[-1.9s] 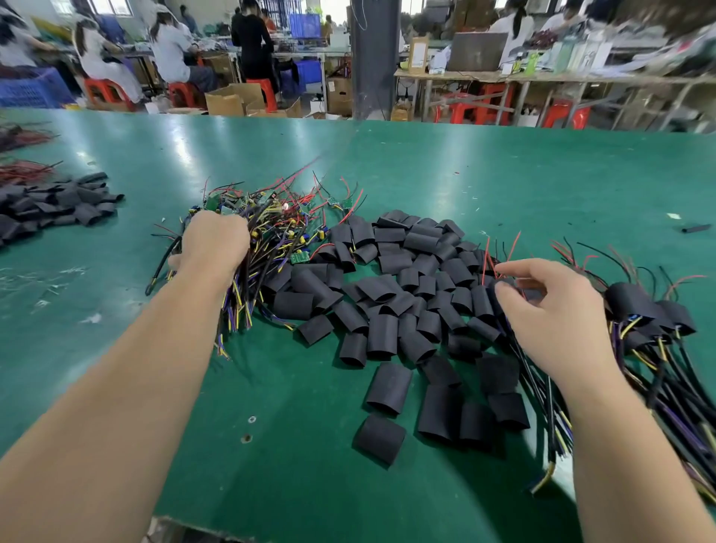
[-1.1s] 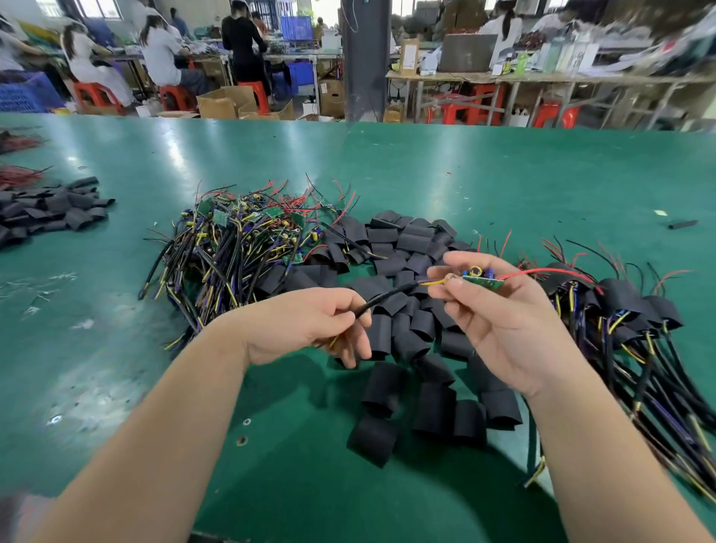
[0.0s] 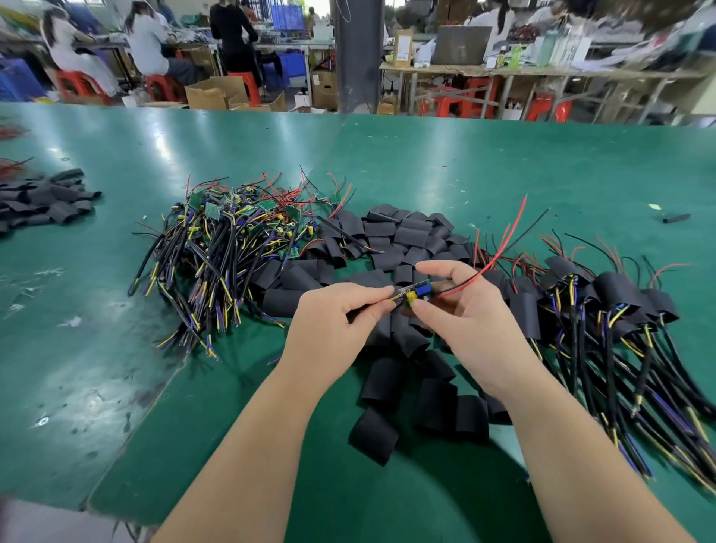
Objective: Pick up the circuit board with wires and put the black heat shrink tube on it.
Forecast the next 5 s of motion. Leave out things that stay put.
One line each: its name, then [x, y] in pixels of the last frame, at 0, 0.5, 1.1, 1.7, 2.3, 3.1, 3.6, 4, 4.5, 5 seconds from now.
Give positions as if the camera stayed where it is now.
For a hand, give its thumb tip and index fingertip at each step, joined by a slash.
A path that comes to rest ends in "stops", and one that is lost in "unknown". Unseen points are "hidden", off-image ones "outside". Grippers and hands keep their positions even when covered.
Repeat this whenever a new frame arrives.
circuit board with wires: [415, 291] [390, 285] [377, 281] [381, 284] [380, 288] [412, 291] [413, 292] [414, 287] [549, 272] [531, 278]
black heat shrink tube: hidden hidden [418, 299] [533, 249] [512, 256] [425, 284] [425, 284] [416, 284] [549, 267] [531, 274]
left hand: [385, 300]/[389, 282] [368, 287]/[372, 286] [354, 284]/[360, 281] [355, 284]/[361, 278] [355, 286]/[359, 286] [384, 301]/[391, 303] [391, 310]/[394, 308] [398, 306]/[389, 309] [321, 285]/[327, 276] [310, 299]/[310, 272]
right hand: [411, 303]/[412, 269] [388, 318]/[394, 290] [397, 309]/[437, 322] [557, 232]/[548, 240] [527, 237]/[527, 232] [425, 293]/[431, 269] [432, 280]/[423, 269] [404, 295]/[412, 251] [550, 273]/[575, 249] [499, 311]/[495, 287]

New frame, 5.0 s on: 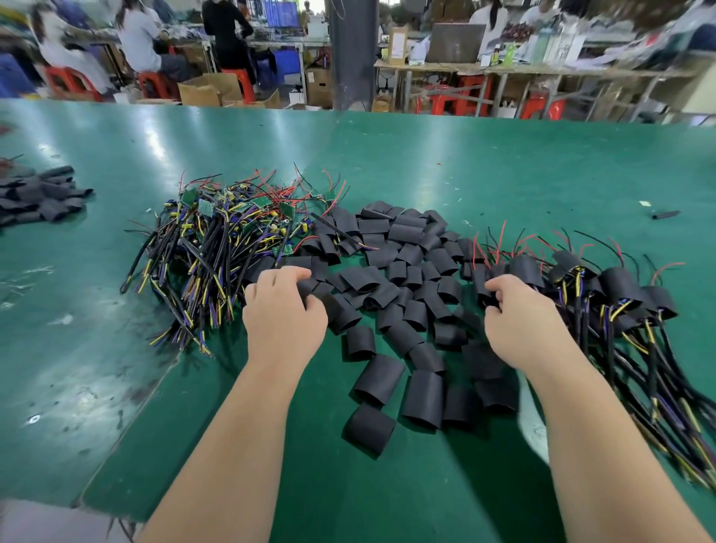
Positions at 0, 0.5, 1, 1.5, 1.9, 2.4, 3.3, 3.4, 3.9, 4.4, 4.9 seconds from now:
circuit board with wires: hidden hidden hidden hidden [399, 184] [418, 279] [355, 260] [346, 257] [340, 254] stops
left hand: [303, 295]/[303, 269] [294, 306]/[278, 269] [277, 291]/[255, 260] [249, 265]/[255, 268] [309, 247]/[325, 255] [396, 273]/[407, 290] [326, 267]/[335, 268] [318, 266]/[327, 267] [310, 264]/[321, 265] stops
right hand: [492, 306]/[488, 282] [448, 317]/[457, 303] [449, 317]/[479, 330] [450, 313]/[471, 300] [410, 295]/[410, 272] [418, 279]/[417, 268] [427, 302]/[415, 288] [404, 311]/[413, 296] [333, 285]/[342, 273] [353, 283]/[355, 273] [378, 329]/[383, 316]

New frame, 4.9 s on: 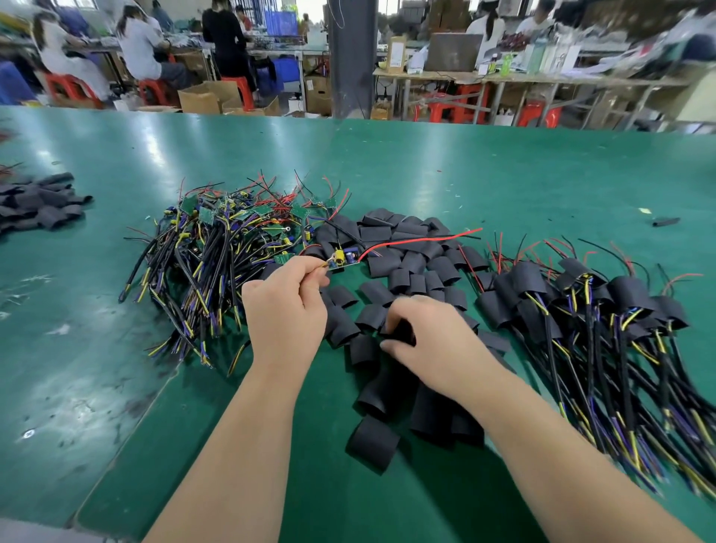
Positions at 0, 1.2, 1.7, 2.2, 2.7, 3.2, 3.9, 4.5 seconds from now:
circuit board with wires: [343, 259] [344, 261] [354, 267] [399, 284] [408, 284] [411, 290] [416, 291] [414, 298]
black heat shrink tube: [401, 331] [507, 250] [508, 249] [441, 277] [438, 282] [432, 287] [435, 285] [417, 297]
left hand: [311, 271]/[325, 269] [316, 270]/[329, 268] [321, 274]/[333, 275] [374, 290]/[380, 295] [379, 292]/[388, 295] [383, 298]/[392, 303] [388, 299]/[396, 305] [385, 305]/[388, 309]
right hand: [381, 339]/[386, 325] [541, 247]/[502, 247] [538, 246]/[497, 246] [446, 275]/[441, 276] [441, 282]/[440, 284] [432, 288]/[424, 285] [433, 288]/[430, 286] [408, 305]/[415, 286]

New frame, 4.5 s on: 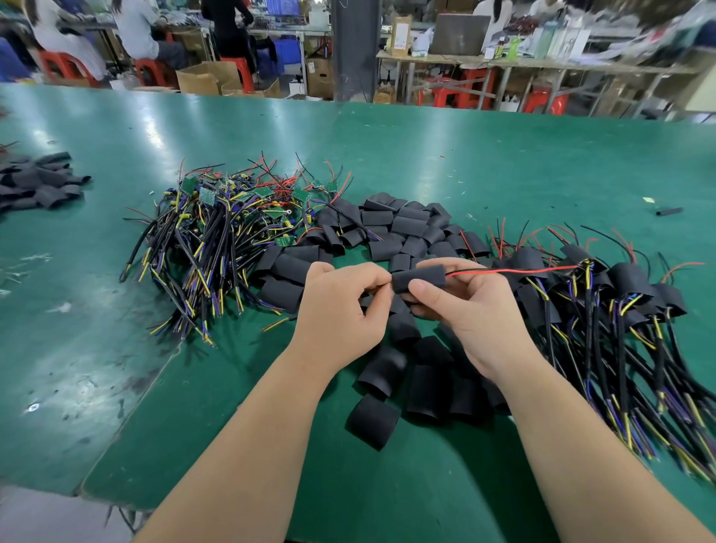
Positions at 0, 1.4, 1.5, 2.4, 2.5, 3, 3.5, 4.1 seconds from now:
circuit board with wires: [415, 280] [425, 259] [426, 258] [431, 265] [432, 265] [433, 270] [453, 250] hidden
black heat shrink tube: [418, 279] [432, 254] [432, 254] [434, 264] [436, 264] [437, 267] [454, 248] hidden
left hand: [385, 286]/[389, 290] [402, 270]/[393, 285] [403, 269]/[394, 287] [403, 279]/[409, 295] [405, 280]/[410, 295] [409, 279]/[415, 299] [411, 281]/[406, 291] [317, 252]/[325, 236]
right hand: [409, 287]/[416, 268] [438, 254]/[430, 250] [454, 246]/[433, 253] [466, 251]/[452, 246] [447, 263]/[444, 233] [431, 278]/[428, 247] [447, 261]/[459, 243] [485, 280]/[480, 263]

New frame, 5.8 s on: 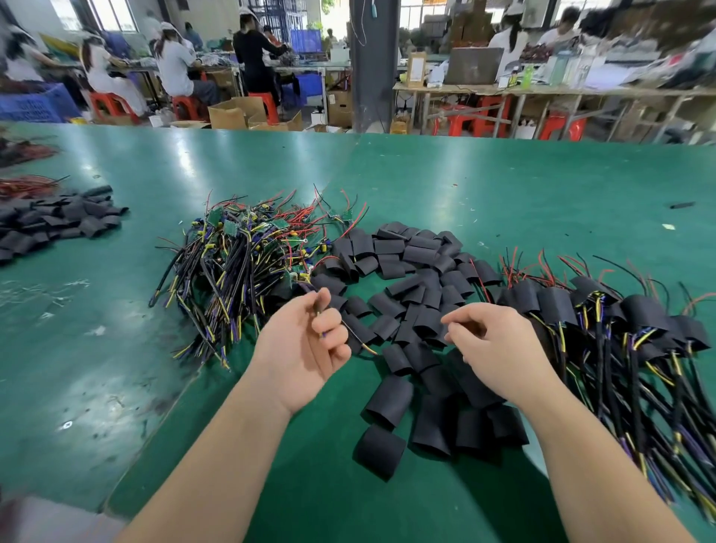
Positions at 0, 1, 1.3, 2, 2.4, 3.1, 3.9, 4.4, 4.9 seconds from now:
circuit board with wires: hidden [355, 292] [401, 372] [513, 257] [469, 278] [420, 323] [374, 297] [382, 296] [392, 316]
black heat shrink tube: hidden hidden hidden hidden hidden hidden [420, 362] [479, 295] [522, 284]
circuit board with wires: hidden [364, 231] [424, 273] hidden hidden hidden hidden hidden hidden
left hand: [322, 291]/[331, 294] [375, 325]/[382, 301] [391, 345]/[405, 314] [288, 301]/[274, 270] [430, 309]/[448, 292] [406, 332]/[409, 318] [363, 308]/[367, 321] [367, 309]/[375, 319] [377, 328]/[387, 330]
right hand: [455, 323]/[439, 322] [415, 326]/[420, 279] [405, 347]/[401, 298] [473, 274]/[486, 292] [437, 300]/[435, 308] [426, 317]/[428, 318] [410, 375]/[437, 361] [458, 310]/[473, 295] [520, 268]/[508, 268]

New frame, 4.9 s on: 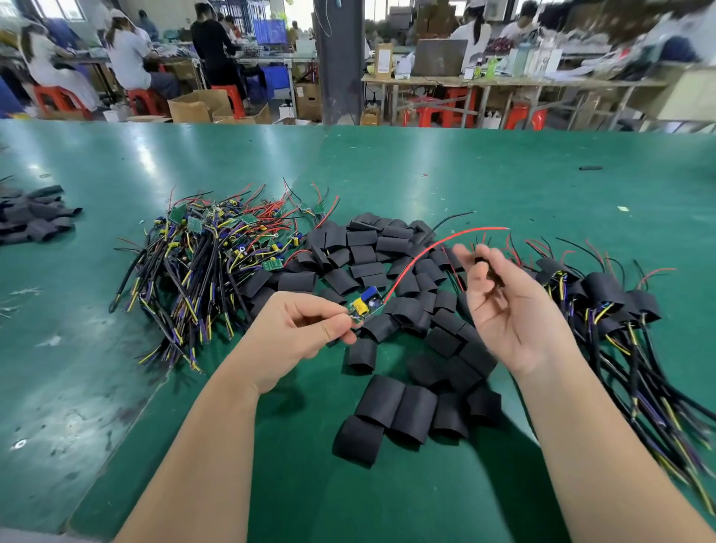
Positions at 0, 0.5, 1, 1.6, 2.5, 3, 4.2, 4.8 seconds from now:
circuit board with wires: [365, 305] [365, 333] [358, 318] [372, 327] [386, 317] [380, 313] [375, 302] [384, 305]
black heat shrink tube: [490, 266] [503, 268] [516, 269] [476, 271] [414, 293] [406, 296] [377, 300] [385, 303]
left hand: [351, 318]/[361, 319] [341, 343]/[354, 352] [336, 329]/[347, 339] [355, 338]/[362, 346] [372, 330]/[377, 337] [363, 323]/[375, 332] [361, 300]/[365, 318] [372, 313]/[370, 313]
right hand: [488, 251]/[476, 251] [553, 244]/[500, 258] [570, 241]/[512, 255] [487, 238]/[456, 257] [414, 298]/[398, 269] [411, 303]/[422, 291] [395, 298]/[382, 294] [383, 309]/[380, 274]

